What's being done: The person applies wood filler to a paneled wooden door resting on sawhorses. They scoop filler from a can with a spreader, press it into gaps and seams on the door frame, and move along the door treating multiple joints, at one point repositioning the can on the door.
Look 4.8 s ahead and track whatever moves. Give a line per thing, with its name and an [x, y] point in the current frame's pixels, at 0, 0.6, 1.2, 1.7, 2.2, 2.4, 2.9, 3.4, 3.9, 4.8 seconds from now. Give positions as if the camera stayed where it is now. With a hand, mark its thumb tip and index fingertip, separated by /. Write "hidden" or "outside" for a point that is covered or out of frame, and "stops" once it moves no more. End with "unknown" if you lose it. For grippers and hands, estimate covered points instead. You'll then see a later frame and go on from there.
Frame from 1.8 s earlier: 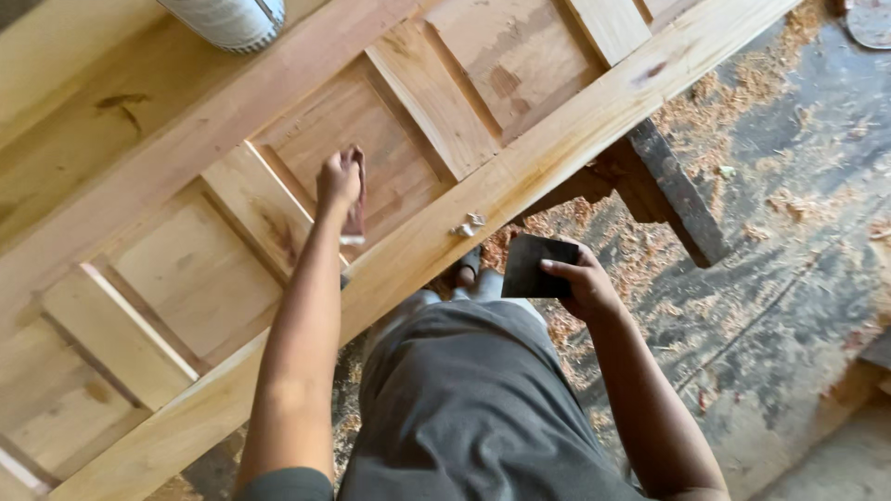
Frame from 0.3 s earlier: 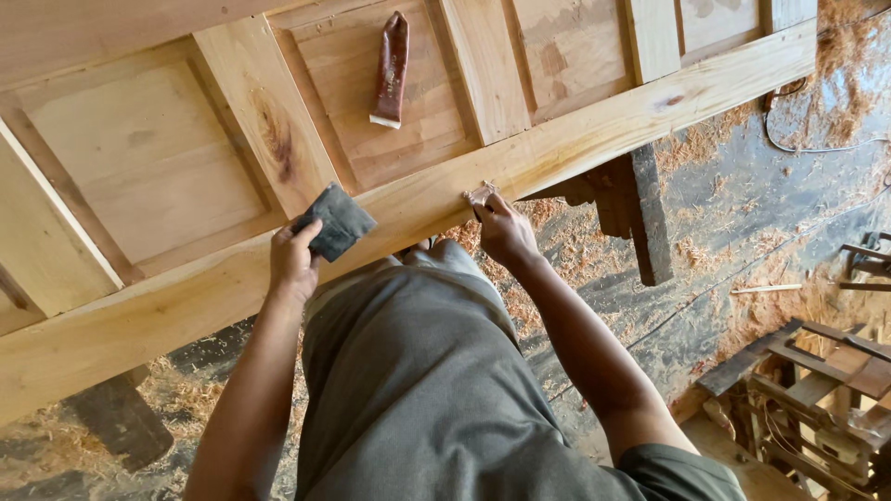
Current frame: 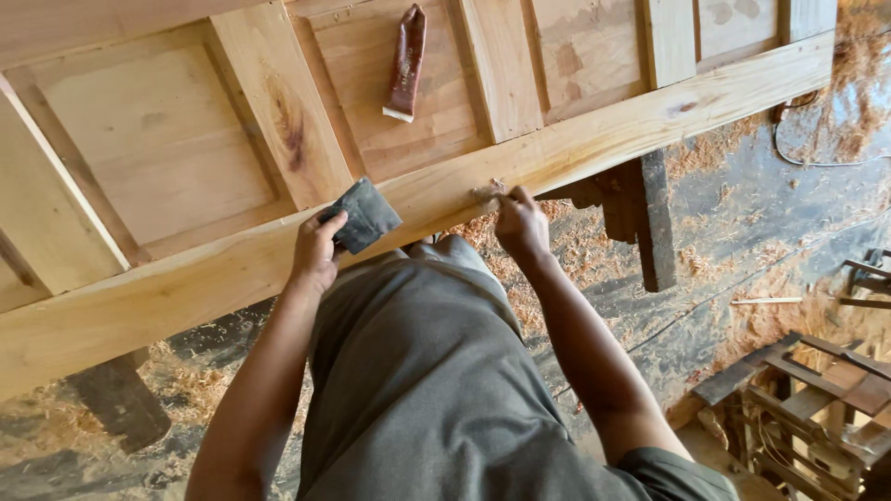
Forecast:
dark square metal scraper: [361, 216] [374, 225] [381, 230] [387, 231] [391, 236] [393, 239] [397, 241] [433, 214] [451, 195] [402, 204]
dark square metal scraper: [498, 198] [498, 198] [495, 204] [498, 193] [507, 194] [509, 192] [504, 191] [495, 205] [510, 225] [480, 187]
left hand: [346, 205]/[351, 197] [364, 210]/[371, 204] [371, 217]/[377, 212] [377, 215]/[384, 207] [379, 213]/[390, 216] [381, 215]/[392, 218] [382, 214]/[393, 210] [418, 205]/[423, 188] [432, 182]/[440, 171] [382, 191]/[393, 175]
right hand: [500, 207]/[492, 198] [502, 204]/[492, 200] [508, 209]/[502, 210] [502, 204]/[493, 201] [503, 206]/[497, 194] [508, 199]/[502, 189] [504, 185]/[498, 184] [499, 211]/[494, 191] [519, 236]/[505, 223] [485, 191]/[476, 184]

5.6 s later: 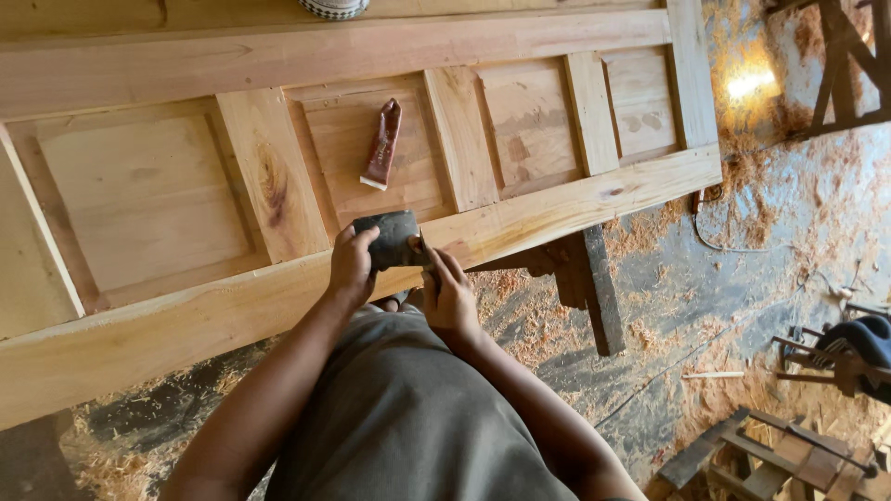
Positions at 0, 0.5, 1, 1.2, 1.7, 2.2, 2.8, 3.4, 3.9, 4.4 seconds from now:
dark square metal scraper: [387, 239] [397, 245] [396, 233] [382, 232] [379, 228] [384, 225] [396, 235] [415, 246] [413, 241] [426, 251]
dark square metal scraper: [426, 256] [435, 249] [429, 255] [453, 248] [433, 275] [457, 250] [445, 249] [457, 245] [454, 249] [498, 280]
left hand: [374, 225]/[377, 218] [391, 229]/[398, 225] [378, 222]/[383, 219] [364, 220]/[371, 216] [367, 216]/[372, 213] [367, 214]/[375, 208] [383, 220]/[389, 219] [399, 227]/[404, 220] [395, 228]/[402, 222] [404, 227]/[420, 222]
right hand: [429, 275]/[428, 250] [446, 255]/[426, 246] [447, 269]/[423, 253] [487, 251]/[446, 241] [451, 272]/[430, 263] [488, 250]/[457, 243] [468, 259]/[447, 249] [487, 252]/[458, 246] [473, 270]/[454, 257] [512, 276]/[502, 254]

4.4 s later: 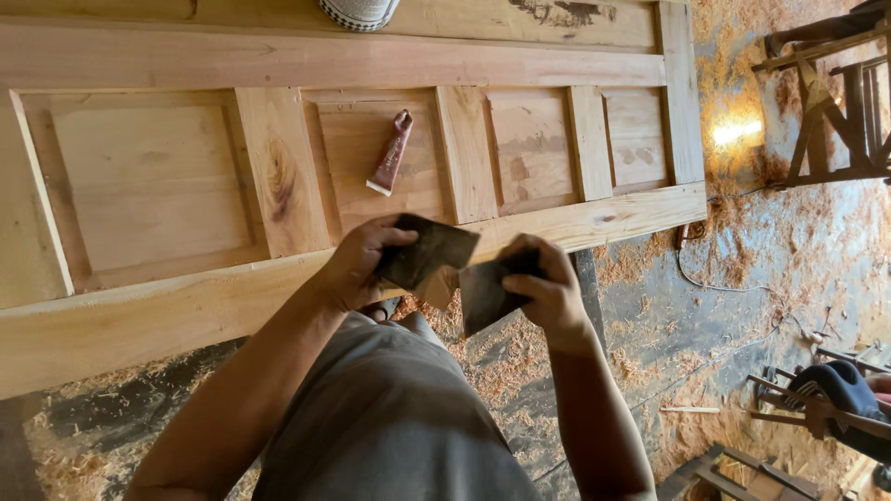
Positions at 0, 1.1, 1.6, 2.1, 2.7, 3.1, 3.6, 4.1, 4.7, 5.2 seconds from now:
dark square metal scraper: [427, 257] [406, 241] [398, 235] [350, 236] [338, 220] [319, 223] [251, 254] [128, 365] outside outside
dark square metal scraper: [496, 291] [452, 247] [447, 233] [393, 250] [386, 244] [392, 244] [340, 267] [296, 286] [271, 254] [148, 299]
left hand: [408, 233]/[423, 229] [386, 221]/[389, 218] [382, 214]/[384, 213] [331, 217]/[337, 213] [305, 208]/[311, 198] [288, 223]/[288, 202] [214, 249]/[231, 230] [95, 360]/[114, 337] outside outside
right hand: [509, 288]/[501, 266] [467, 262]/[448, 250] [467, 244]/[449, 232] [420, 263]/[399, 246] [402, 255]/[384, 241] [393, 245]/[381, 237] [343, 252]/[326, 246] [297, 275]/[295, 268] [279, 258]/[275, 249] [156, 299]/[162, 286]

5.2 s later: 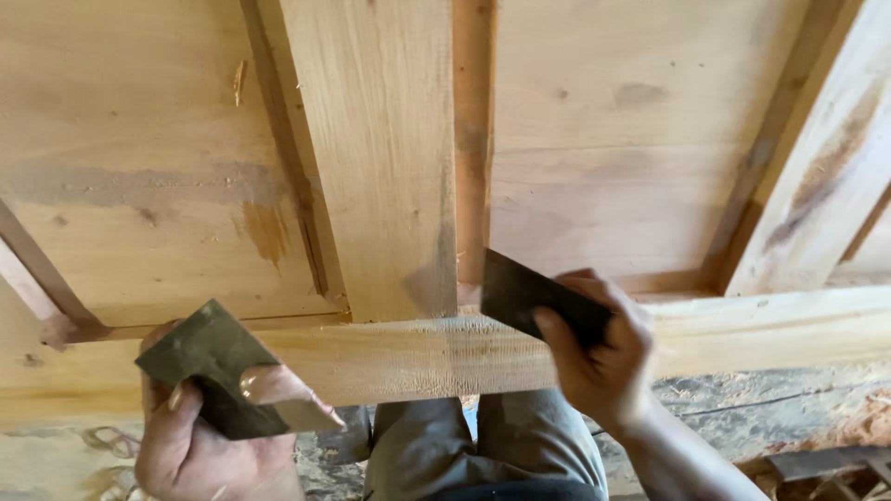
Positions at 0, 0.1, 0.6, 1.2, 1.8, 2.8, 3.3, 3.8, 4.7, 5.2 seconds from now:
dark square metal scraper: [234, 376] [234, 372] [319, 323] [354, 283] [434, 252] [387, 233] [465, 276] [466, 251] [478, 270] [348, 234]
dark square metal scraper: [540, 302] [507, 283] [511, 261] [670, 261] [521, 402] [501, 375] [616, 377] [633, 363] [541, 400] [574, 301]
left hand: [175, 397]/[179, 343] [185, 398]/[191, 337] [270, 334]/[282, 286] [317, 292]/[333, 240] [407, 234]/[443, 206] [348, 221]/[380, 176] [422, 274]/[436, 229] [429, 247]/[446, 198] [465, 258]/[491, 237] [319, 234]/[333, 188]
right hand: [551, 305]/[561, 287] [537, 285]/[548, 269] [542, 270]/[551, 253] [683, 281]/[691, 260] [538, 458]/[492, 431] [550, 393]/[519, 372] [634, 407]/[645, 380] [617, 368]/[615, 344] [558, 444]/[521, 421] [592, 317]/[580, 291]

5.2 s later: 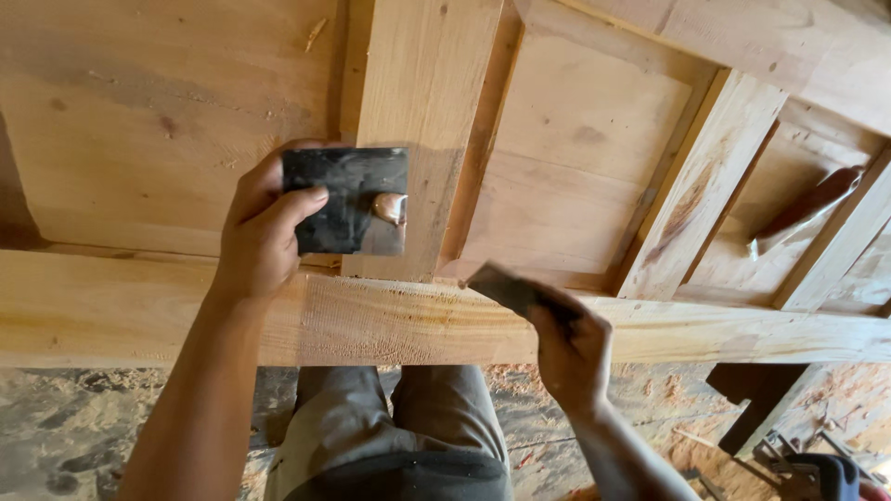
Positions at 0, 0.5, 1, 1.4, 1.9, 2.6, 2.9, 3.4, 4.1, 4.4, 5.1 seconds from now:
dark square metal scraper: [345, 200] [329, 216] [324, 223] [315, 232] [287, 237] [338, 273] [330, 261] [373, 270] [352, 313] [305, 287] [278, 317]
dark square metal scraper: [514, 294] [480, 274] [465, 282] [488, 284] [462, 269] [465, 271] [467, 274] [480, 314] [451, 363] [440, 363] [413, 338]
left hand: [321, 194]/[340, 158] [300, 218]/[314, 181] [291, 221]/[299, 179] [283, 245]/[295, 199] [247, 254]/[265, 210] [299, 274]/[329, 228] [297, 267]/[314, 215] [334, 284]/[337, 238] [328, 308]/[343, 269] [278, 295]/[282, 255] [239, 325]/[251, 278]
right hand: [526, 307]/[519, 286] [489, 284]/[483, 284] [461, 291]/[464, 299] [494, 301]/[492, 286] [478, 282]/[475, 272] [476, 284]/[468, 275] [490, 298]/[479, 288] [504, 334]/[498, 308] [475, 392]/[463, 377] [461, 386]/[435, 367] [417, 361]/[402, 327]

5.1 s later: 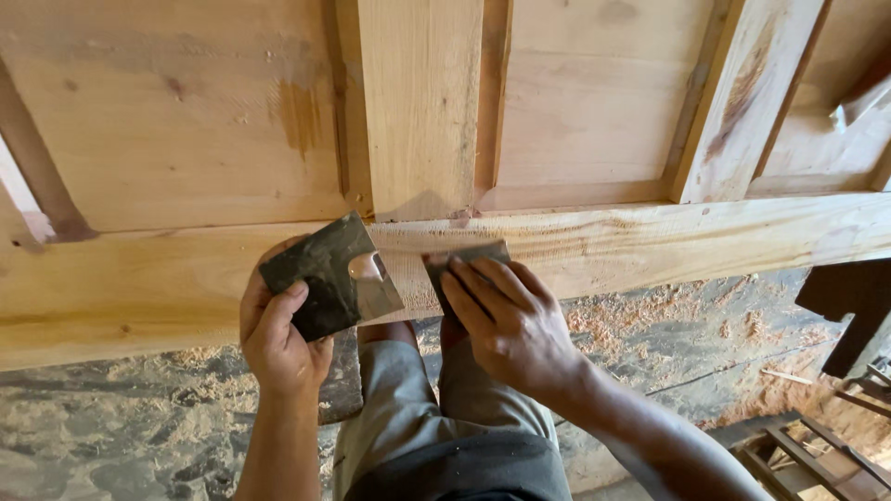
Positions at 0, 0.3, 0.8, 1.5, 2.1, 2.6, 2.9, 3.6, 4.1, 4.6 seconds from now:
dark square metal scraper: [330, 278] [325, 279] [434, 261] [350, 283] [321, 265] [346, 253] [340, 249] [344, 238] [548, 182] [580, 215]
dark square metal scraper: [466, 276] [453, 281] [534, 301] [484, 300] [578, 209] [507, 191] [501, 192] [540, 220] [721, 186] [704, 159]
left hand: [295, 290]/[297, 245] [289, 291]/[292, 246] [402, 267]/[403, 236] [316, 296]/[318, 246] [289, 277]/[283, 227] [309, 266]/[310, 220] [302, 262]/[304, 213] [322, 250]/[320, 205] [531, 193]/[511, 158] [565, 233]/[541, 197]
right hand: [475, 299]/[453, 266] [457, 300]/[438, 267] [546, 328]/[558, 310] [497, 296]/[483, 267] [583, 221]/[569, 211] [516, 190]/[510, 194] [509, 194]/[504, 190] [563, 245]/[558, 209] [722, 205]/[722, 179] [717, 161]/[705, 164]

